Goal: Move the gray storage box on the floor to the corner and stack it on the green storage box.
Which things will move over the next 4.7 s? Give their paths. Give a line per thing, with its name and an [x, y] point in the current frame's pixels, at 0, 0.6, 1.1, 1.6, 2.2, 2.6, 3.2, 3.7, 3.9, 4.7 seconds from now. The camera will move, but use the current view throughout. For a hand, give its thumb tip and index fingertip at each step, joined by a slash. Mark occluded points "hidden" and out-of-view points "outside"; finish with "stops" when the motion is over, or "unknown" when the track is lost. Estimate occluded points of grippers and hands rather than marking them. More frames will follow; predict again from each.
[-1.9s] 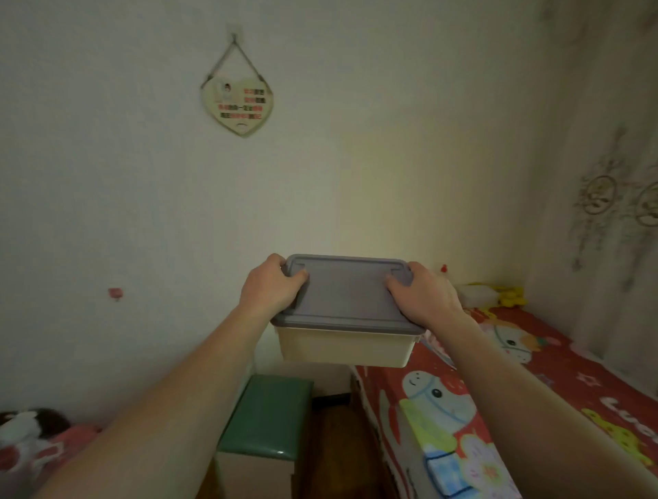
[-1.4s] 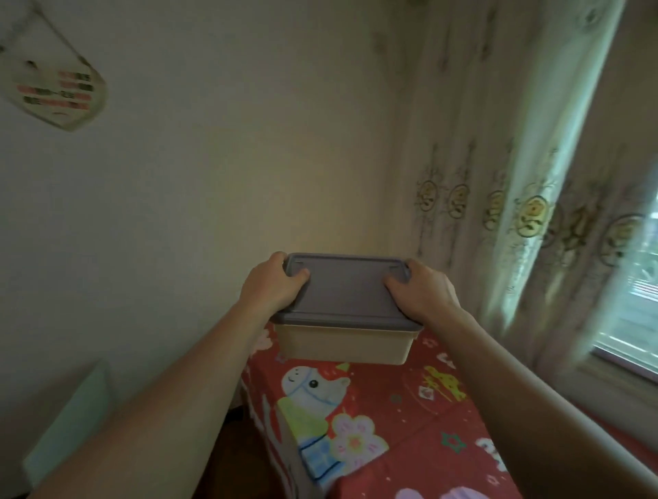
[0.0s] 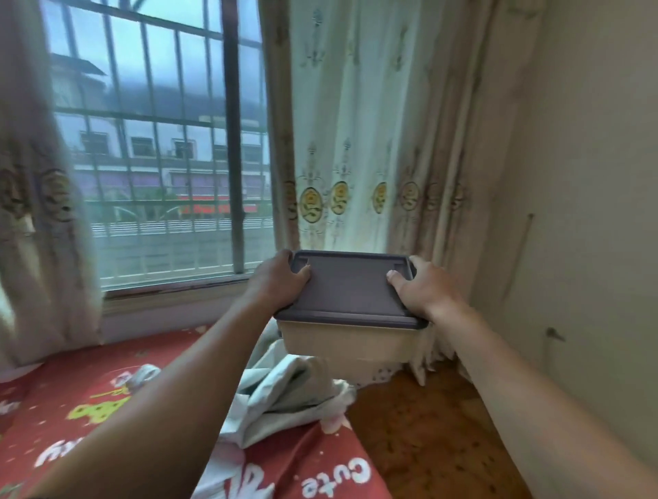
storage box with gray lid: [351, 300] [546, 326] [569, 309] [568, 286] [604, 278] [579, 268] [533, 250] [524, 248] [525, 248] [519, 260]
left hand: [311, 264]/[294, 259] [503, 278]/[478, 266] [532, 268]/[512, 258] [538, 252]/[522, 244] [575, 249]/[559, 243] [554, 244]/[541, 240] [516, 230]/[507, 227] [511, 232]/[499, 231] [514, 234]/[501, 232] [511, 249]/[503, 248]
right hand: [390, 266]/[409, 254] [608, 300]/[627, 291] [625, 289]/[645, 288] [618, 269]/[638, 270] [646, 263]/outside [614, 254]/[626, 255] [558, 240]/[571, 241] [546, 240]/[558, 243] [546, 241]/[556, 243] [536, 257]/[548, 260]

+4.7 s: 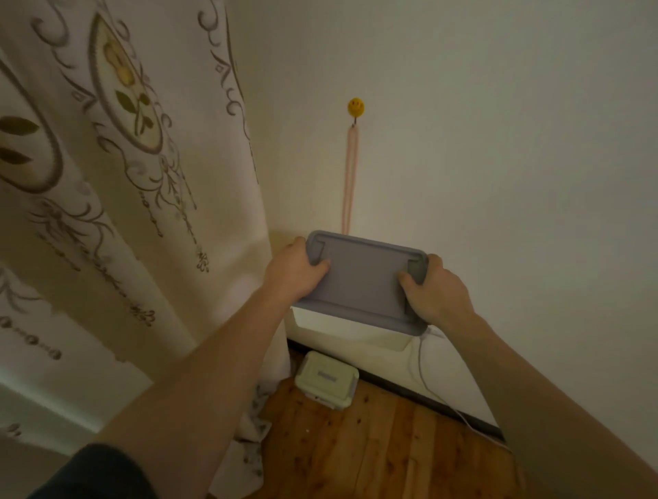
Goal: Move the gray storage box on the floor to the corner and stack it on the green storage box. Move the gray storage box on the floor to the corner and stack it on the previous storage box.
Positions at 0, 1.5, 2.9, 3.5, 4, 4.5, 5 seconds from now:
storage box with gray lid: [360, 287] [330, 355] [327, 367] stops
left hand: [328, 258]/[306, 253] [316, 342]/[307, 334] [315, 358]/[309, 346] [313, 359]/[307, 345] [312, 360]/[307, 345] [313, 346]/[304, 341] [313, 317]/[306, 307]
right hand: [402, 270]/[425, 263] [347, 351]/[361, 341] [341, 369]/[356, 359] [342, 370]/[356, 359] [343, 371]/[356, 357] [348, 359]/[359, 356] [350, 320]/[361, 315]

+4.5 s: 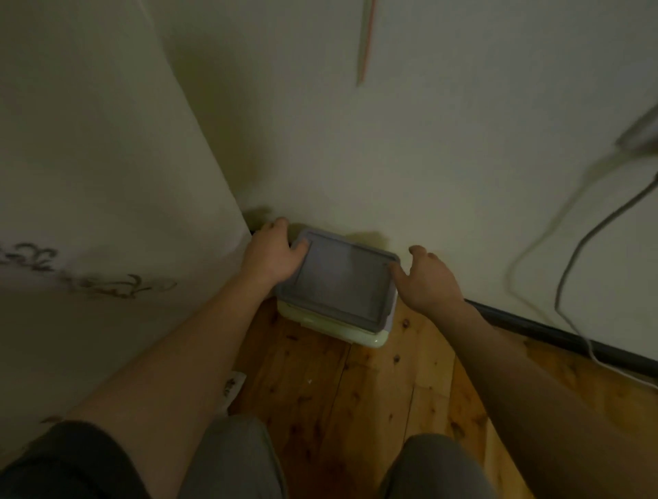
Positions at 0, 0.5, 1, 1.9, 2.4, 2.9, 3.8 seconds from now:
left hand: [306, 237]/[287, 230] [292, 94]/[263, 76] unknown
right hand: [390, 260]/[411, 254] [467, 78]/[487, 87] unknown

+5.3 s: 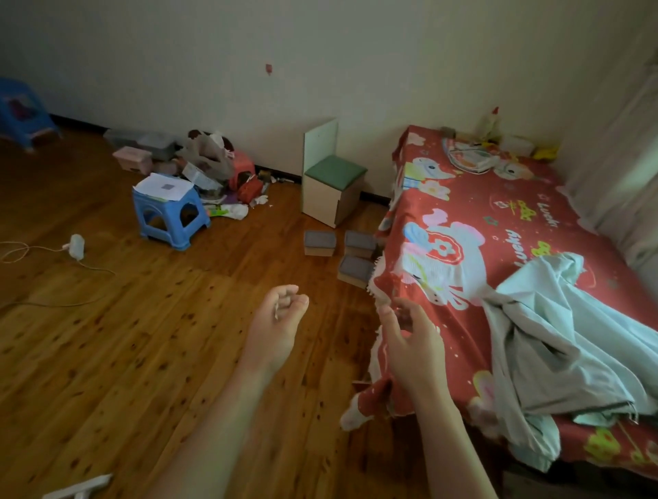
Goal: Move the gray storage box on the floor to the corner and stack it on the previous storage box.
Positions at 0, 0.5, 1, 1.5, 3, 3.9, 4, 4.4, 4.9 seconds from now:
left hand: [303, 294]/[299, 285] [299, 241]/[299, 242] [324, 188]/[324, 192] [328, 165]/[329, 172] [363, 169]/[361, 175] [350, 228]/[343, 229] [349, 234]/[342, 233] [347, 253]/[338, 249] [351, 260]/[343, 255]
right hand: [387, 306]/[393, 296] [363, 251]/[370, 248] [379, 198]/[381, 199] [373, 181]/[376, 184] [383, 178]/[385, 183] [362, 234]/[371, 237] [362, 241]/[370, 243] [361, 258]/[373, 260] [360, 264]/[375, 268]

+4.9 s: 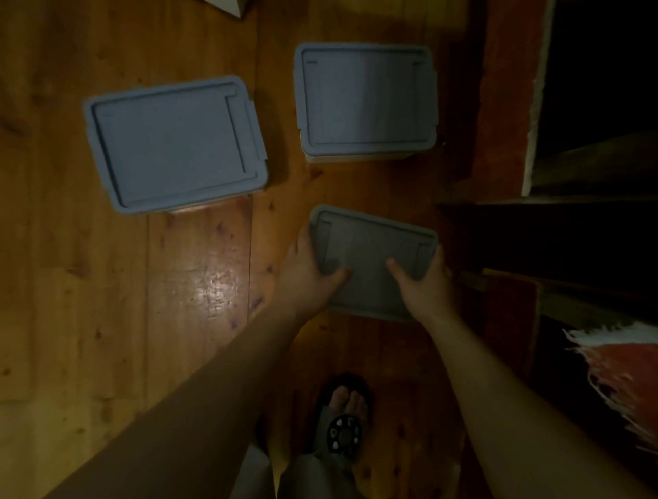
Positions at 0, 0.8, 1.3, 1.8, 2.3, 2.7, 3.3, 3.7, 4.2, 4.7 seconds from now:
storage box with gray lid: [370, 264] [317, 215] hidden hidden hidden hidden hidden hidden hidden hidden
left hand: [352, 265]/[312, 219] [214, 180]/[42, 31] unknown
right hand: [389, 258]/[441, 243] [436, 185]/[542, 105] unknown

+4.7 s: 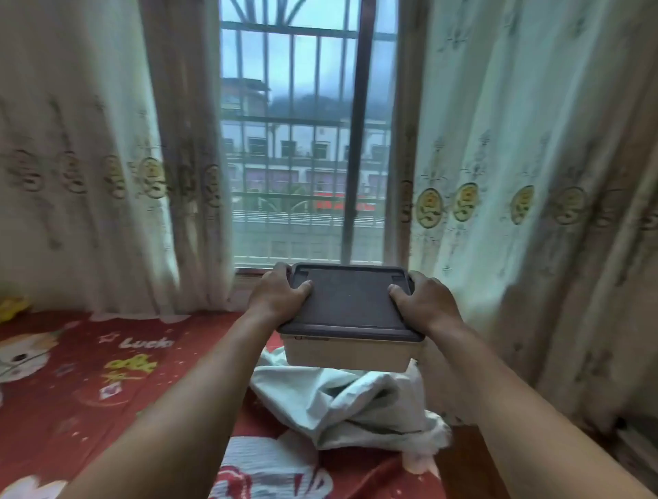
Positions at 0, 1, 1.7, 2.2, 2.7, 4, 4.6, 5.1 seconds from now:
storage box with gray lid: [350, 313] outside outside outside outside outside outside outside
left hand: [311, 281]/[291, 274] [623, 320]/[601, 305] outside outside outside outside outside outside
right hand: [391, 284]/[402, 281] outside outside outside outside outside outside outside

